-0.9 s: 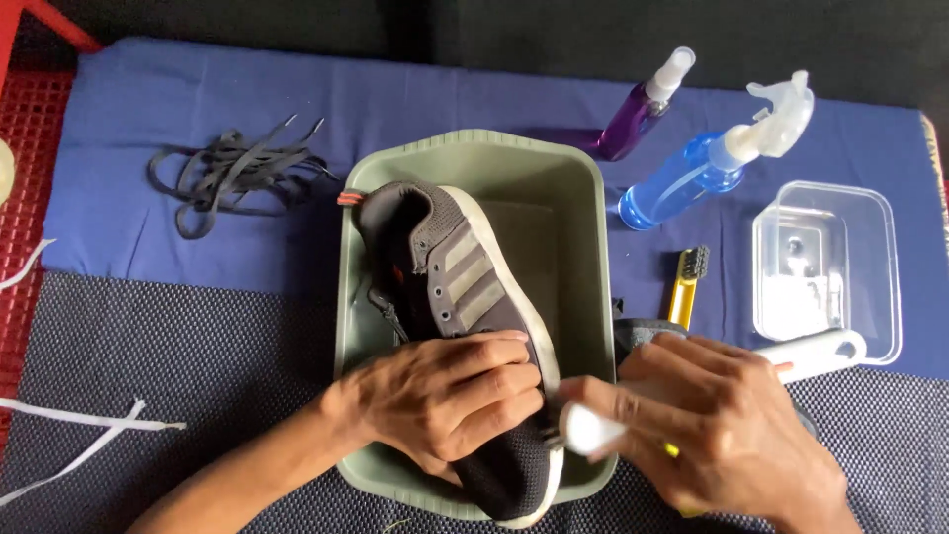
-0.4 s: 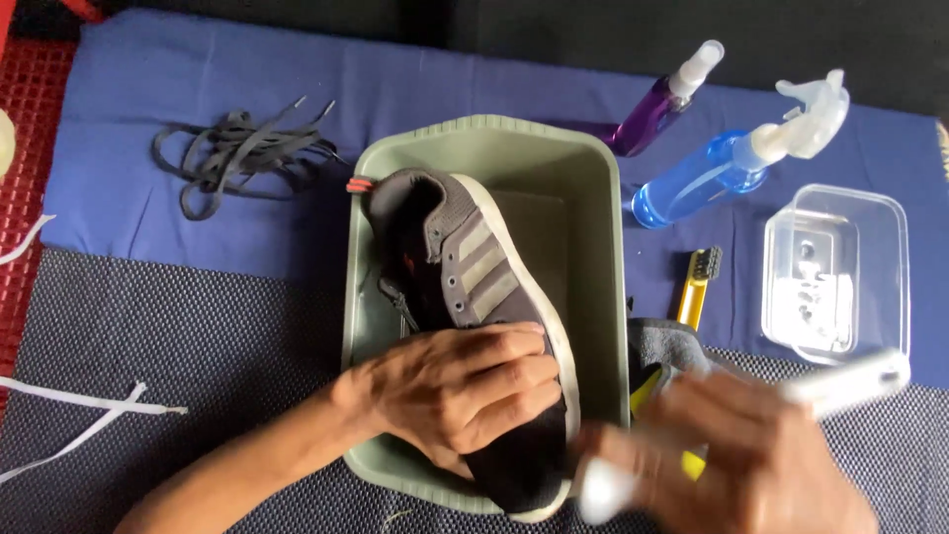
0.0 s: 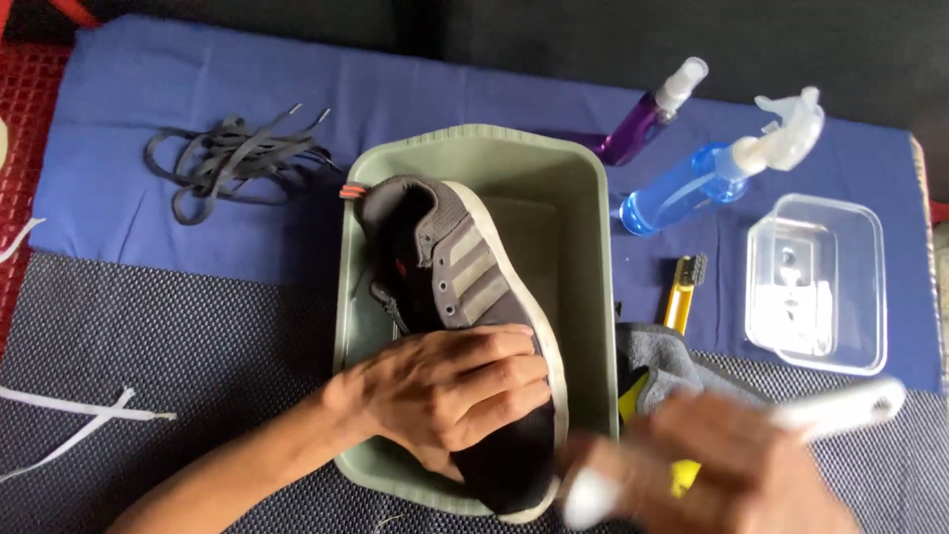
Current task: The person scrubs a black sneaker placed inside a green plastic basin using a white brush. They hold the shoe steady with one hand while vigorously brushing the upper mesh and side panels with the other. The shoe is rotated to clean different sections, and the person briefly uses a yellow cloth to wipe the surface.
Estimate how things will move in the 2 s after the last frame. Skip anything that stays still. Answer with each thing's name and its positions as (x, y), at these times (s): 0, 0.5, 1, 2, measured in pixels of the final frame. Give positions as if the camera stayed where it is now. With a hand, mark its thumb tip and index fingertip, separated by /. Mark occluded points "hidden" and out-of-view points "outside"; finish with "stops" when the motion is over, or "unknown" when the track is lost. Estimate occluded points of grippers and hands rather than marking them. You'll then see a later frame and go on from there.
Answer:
black sneaker with grey stripes: (466, 341) (487, 352) (493, 352) (507, 344)
white scrub brush: (734, 445) (640, 340) stops
yellow and grey cloth: (670, 408) (670, 408) (670, 408) (750, 457)
left hand: (499, 492)/(548, 389) (537, 513)/(573, 400) (544, 520)/(585, 403) (579, 387)/(478, 285)
right hand: (603, 465)/(594, 431) (633, 239)/(614, 223) (677, 365)/(684, 310) (838, 476)/(787, 426)

